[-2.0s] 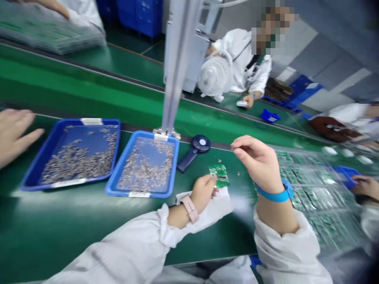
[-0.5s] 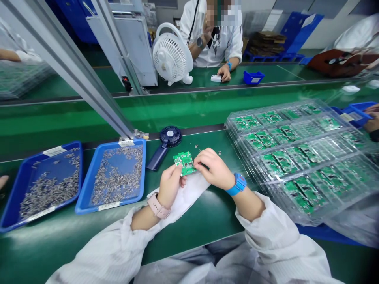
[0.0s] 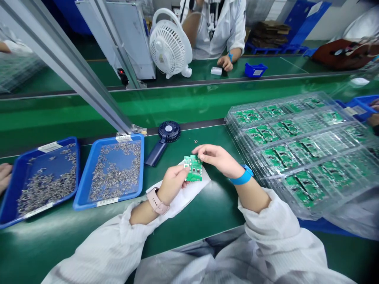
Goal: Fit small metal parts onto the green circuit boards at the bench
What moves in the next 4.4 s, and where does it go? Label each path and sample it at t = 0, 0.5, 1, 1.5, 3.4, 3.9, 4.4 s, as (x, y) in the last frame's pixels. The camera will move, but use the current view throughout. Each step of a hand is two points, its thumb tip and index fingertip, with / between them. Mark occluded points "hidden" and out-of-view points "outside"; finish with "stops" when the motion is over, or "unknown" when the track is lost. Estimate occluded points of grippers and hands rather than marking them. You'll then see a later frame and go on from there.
green circuit board: (193, 168) (196, 156) (184, 158) (183, 160) hidden hidden hidden
left hand: (191, 166)/(188, 179) (195, 170)/(199, 179) (183, 160)/(184, 177) (183, 161)/(184, 176) unknown
right hand: (198, 157)/(200, 160) (202, 146)/(202, 149) (200, 156)/(199, 159) (196, 159)/(195, 164) (84, 178)/(83, 178) unknown

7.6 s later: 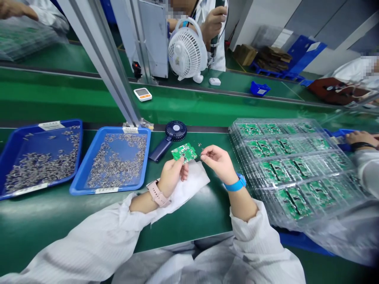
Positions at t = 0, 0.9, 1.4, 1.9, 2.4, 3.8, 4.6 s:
green circuit board: (184, 153) (188, 157) (189, 158) (191, 159) (193, 159) hidden hidden
left hand: (186, 156)/(187, 170) (190, 165)/(193, 176) (190, 166)/(192, 176) (191, 168)/(191, 178) (192, 169)/(192, 178) (201, 173)/(198, 184) (200, 170)/(199, 184)
right hand: (200, 157)/(202, 156) (199, 157)/(200, 157) (199, 159)/(199, 158) (199, 161)/(197, 154) (199, 162)/(199, 159) (343, 189)/(332, 192) (304, 119)/(310, 120)

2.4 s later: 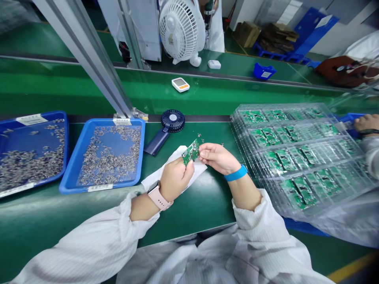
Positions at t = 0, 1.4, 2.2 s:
left hand: (191, 162)/(192, 172) (201, 166)/(198, 177) (201, 163)/(199, 177)
right hand: (199, 154)/(198, 151) (365, 180)/(350, 183) (314, 103)/(321, 104)

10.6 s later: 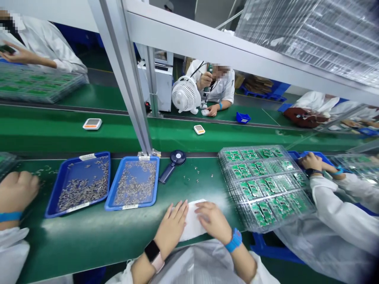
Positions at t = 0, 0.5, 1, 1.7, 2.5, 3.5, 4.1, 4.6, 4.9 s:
small tangled metal springs: hidden hidden (200, 191) (201, 186) (202, 182) (203, 186) (201, 184) (204, 187) (204, 186)
left hand: (185, 220)/(192, 207) (188, 199)/(190, 192) (197, 191)/(199, 193) (195, 187)/(199, 186) (197, 183)/(201, 183) (197, 187)/(202, 187) (196, 184)/(198, 184) (199, 186)/(201, 187) (199, 185)/(200, 187)
right hand: (200, 212)/(194, 208) (197, 183)/(195, 182) (200, 196)/(203, 194) (203, 190)/(203, 186) (205, 186)/(204, 184) (205, 188)/(204, 187) (204, 189)/(201, 187) (207, 190)/(205, 189) (208, 189)/(205, 187)

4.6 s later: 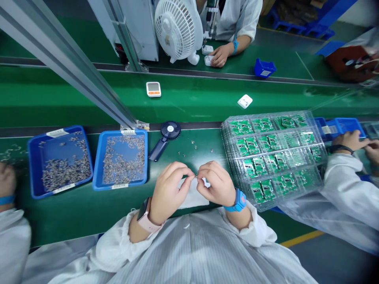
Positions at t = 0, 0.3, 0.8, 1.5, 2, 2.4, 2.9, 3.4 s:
small tangled metal springs: (196, 177) (196, 175) (193, 177) (194, 179) (193, 180) (194, 185) (196, 188) (198, 193)
left hand: (190, 175)/(192, 177) (191, 174)/(192, 176) (192, 175)/(189, 180) (188, 179)/(191, 180) (186, 180)/(189, 181) (184, 186)/(188, 188) (191, 189)/(196, 186) (194, 193)/(197, 195)
right hand: (201, 178)/(197, 180) (202, 177)/(198, 177) (197, 179)/(192, 176) (196, 182)/(194, 179) (195, 182)/(195, 181) (195, 186)/(195, 186) (198, 191)/(196, 189) (199, 198)/(197, 196)

